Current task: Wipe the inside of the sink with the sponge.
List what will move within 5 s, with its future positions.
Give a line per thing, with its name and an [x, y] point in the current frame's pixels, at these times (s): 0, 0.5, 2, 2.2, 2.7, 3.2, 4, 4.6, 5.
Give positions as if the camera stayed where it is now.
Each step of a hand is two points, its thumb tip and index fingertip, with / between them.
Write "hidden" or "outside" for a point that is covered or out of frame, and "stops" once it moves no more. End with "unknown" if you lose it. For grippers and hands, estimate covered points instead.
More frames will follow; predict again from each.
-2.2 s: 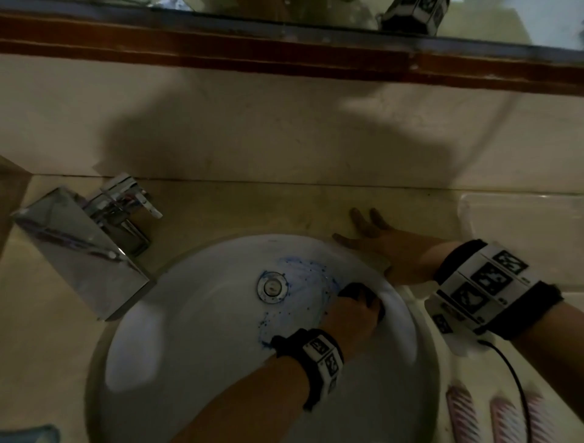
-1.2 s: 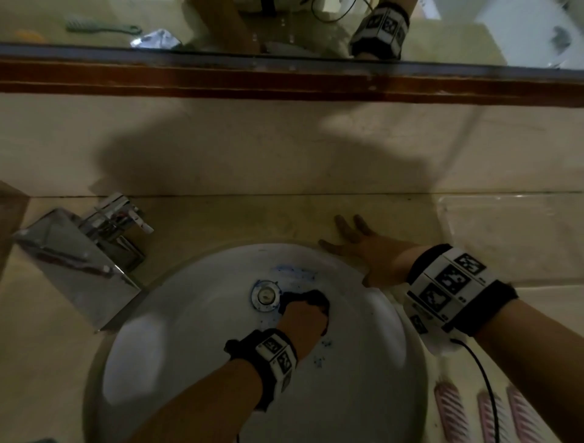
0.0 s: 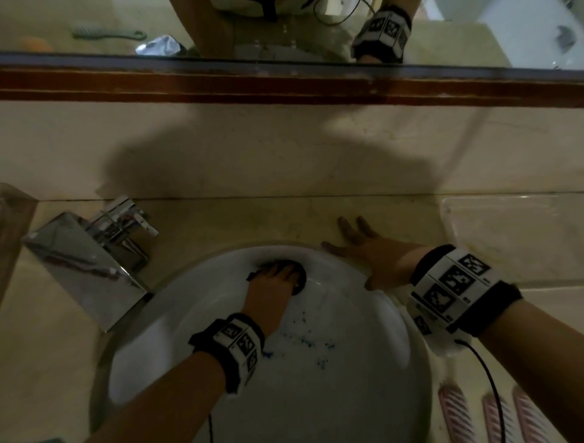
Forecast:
black sponge cloth: [283, 272] [292, 312] [333, 336] [338, 285] [335, 355] [363, 344] [271, 335] [269, 358] [349, 386]
left hand: [291, 305]/[294, 293] [286, 300]/[285, 300] [326, 327]/[322, 345] [332, 290]/[331, 284] [335, 344]/[330, 343] [357, 356]/[369, 347] [265, 317]/[280, 307] [232, 337]/[230, 328] [119, 370]/[139, 321]
right hand: [374, 279]/[325, 243] [371, 282]/[325, 243] [364, 291]/[325, 244] [361, 289]/[324, 244] [363, 291]/[324, 244] [367, 289]/[324, 244] [327, 351]/[313, 267] [272, 356]/[274, 329] [334, 365]/[347, 343]

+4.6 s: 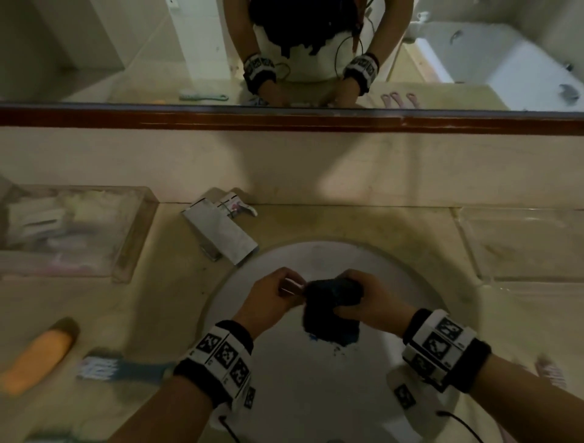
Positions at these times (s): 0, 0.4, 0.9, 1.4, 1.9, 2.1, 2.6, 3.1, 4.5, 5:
black sponge cloth: [330, 311] [389, 362] [357, 375] [321, 319] [313, 371] [302, 341] [362, 329] [330, 309] [311, 310] [300, 313]
left hand: [301, 295]/[302, 285] [214, 321]/[227, 287] [214, 295]/[236, 259] [216, 296]/[238, 262] [216, 303]/[233, 270] [212, 292]/[233, 258] [198, 338]/[222, 296] [194, 341]/[220, 296] [191, 334]/[220, 292] [200, 331]/[225, 288]
right hand: [333, 308]/[333, 291] [375, 341]/[385, 328] [350, 345]/[358, 338] [327, 298]/[338, 300] [319, 341]/[325, 345] [299, 315]/[311, 322] [350, 301]/[357, 300] [323, 287]/[336, 279] [313, 283]/[325, 288] [309, 297]/[305, 295]

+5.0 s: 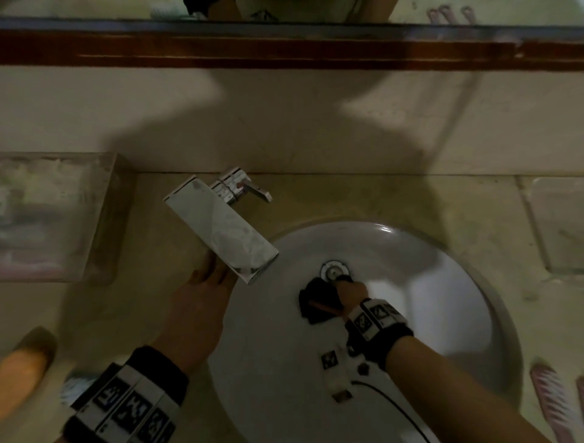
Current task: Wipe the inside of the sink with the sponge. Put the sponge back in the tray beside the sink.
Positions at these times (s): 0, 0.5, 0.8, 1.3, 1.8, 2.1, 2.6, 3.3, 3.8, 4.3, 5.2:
black sponge cloth: [319, 301] [362, 303] [385, 316] [385, 324] [404, 328] [407, 309] [491, 325] outside outside outside outside
left hand: [205, 332]/[232, 282] [217, 335]/[232, 289] [220, 303]/[239, 254] [339, 305]/[334, 310] [405, 304]/[423, 309] [395, 294]/[406, 270] [535, 377]/[486, 285] outside outside outside outside
right hand: [329, 282]/[325, 281] [366, 289]/[369, 295] [382, 303]/[394, 277] [396, 333]/[397, 326] [446, 367]/[428, 330] [495, 355]/[468, 344] [539, 347]/[527, 314] outside outside outside outside

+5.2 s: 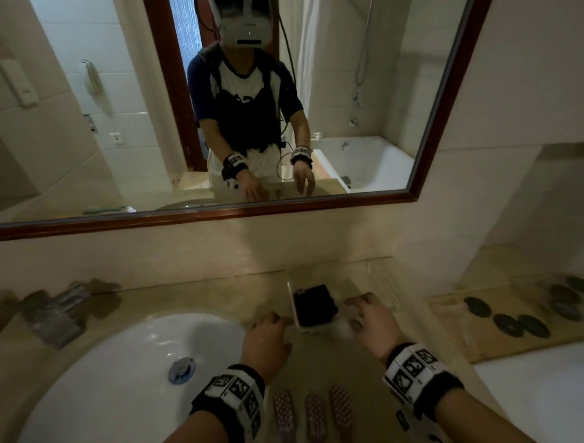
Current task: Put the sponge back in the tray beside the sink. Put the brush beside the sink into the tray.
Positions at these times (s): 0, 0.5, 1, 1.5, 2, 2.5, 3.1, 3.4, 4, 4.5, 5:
pink scrub brush: [285, 422] outside outside [283, 395] [338, 287] [339, 283] [334, 287] stops
pink scrub brush: [317, 425] [317, 425] [317, 425] [317, 425] [317, 425] [317, 425] [317, 425] [317, 425] [317, 425] [317, 425] outside
pink scrub brush: [344, 418] [349, 439] [347, 422] [357, 384] [388, 292] [364, 281] [349, 285] stops
left hand: [292, 337]/[295, 313] [301, 441]/[276, 383] [293, 411]/[277, 384] [289, 371]/[283, 338] [335, 275]/[326, 246] [337, 271]/[323, 259] [335, 292]/[319, 261] [336, 285]/[319, 262] [318, 274]/[314, 262] [263, 373]/[273, 362] outside/[245, 431]
right hand: [351, 319]/[342, 300] [325, 422]/[344, 373] [337, 402]/[348, 376] [350, 376]/[359, 374] [383, 279]/[397, 282] [357, 262]/[369, 267] [340, 274]/[353, 270] [349, 280]/[352, 275] [358, 280]/[366, 277] [327, 382]/[337, 378] [307, 414]/[316, 399]

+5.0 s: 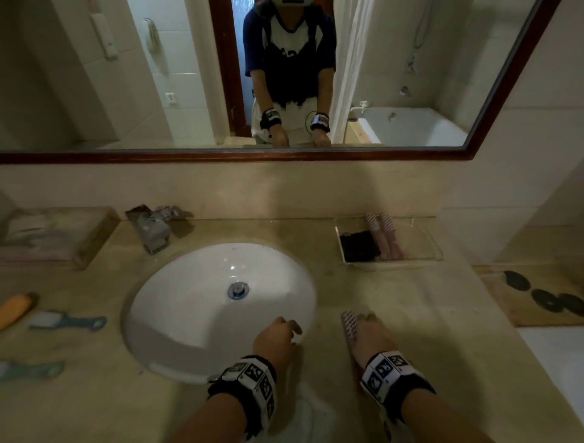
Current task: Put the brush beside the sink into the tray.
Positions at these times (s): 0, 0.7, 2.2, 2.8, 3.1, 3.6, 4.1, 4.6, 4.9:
pink scrub brush: [353, 347] [340, 337] [404, 240] stops
left hand: [294, 337]/[299, 325] [326, 321]/[326, 299] [365, 245]/[365, 234] [337, 227]/[343, 227] [266, 236]/[273, 234] [42, 326]/[61, 317] [2, 366]/[29, 340] outside/[11, 349] outside
right hand: [352, 319]/[358, 313] [341, 322]/[344, 318] [410, 233]/[405, 235] [407, 201]/[401, 214] [325, 214]/[327, 217] [141, 297]/[143, 298] [78, 316]/[94, 313] [77, 315]/[86, 310] [81, 325]/[88, 315]

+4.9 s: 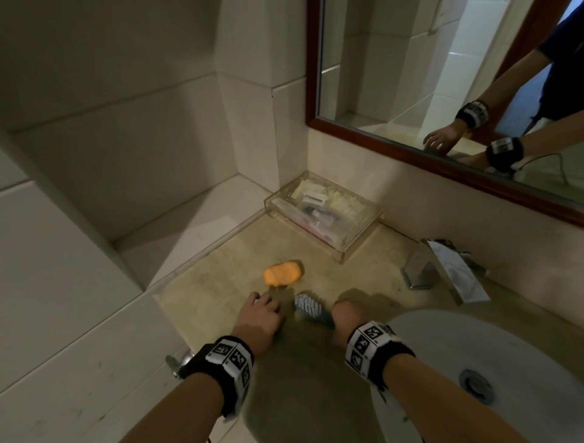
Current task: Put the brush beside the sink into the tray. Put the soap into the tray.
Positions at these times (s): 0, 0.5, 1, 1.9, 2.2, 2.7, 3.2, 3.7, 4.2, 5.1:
blue scrub brush: [319, 312] [329, 284] [507, 436] outside outside outside outside outside outside hidden
green scrub brush: [284, 341] [306, 320] outside outside outside outside outside outside outside hidden
left hand: [273, 322]/[273, 315] [296, 320]/[298, 310] [468, 424]/[466, 414] outside outside outside outside outside outside [269, 303]/[264, 285]
right hand: [334, 332]/[337, 321] [341, 309]/[348, 312] outside outside outside outside outside outside outside [344, 304]/[345, 293]

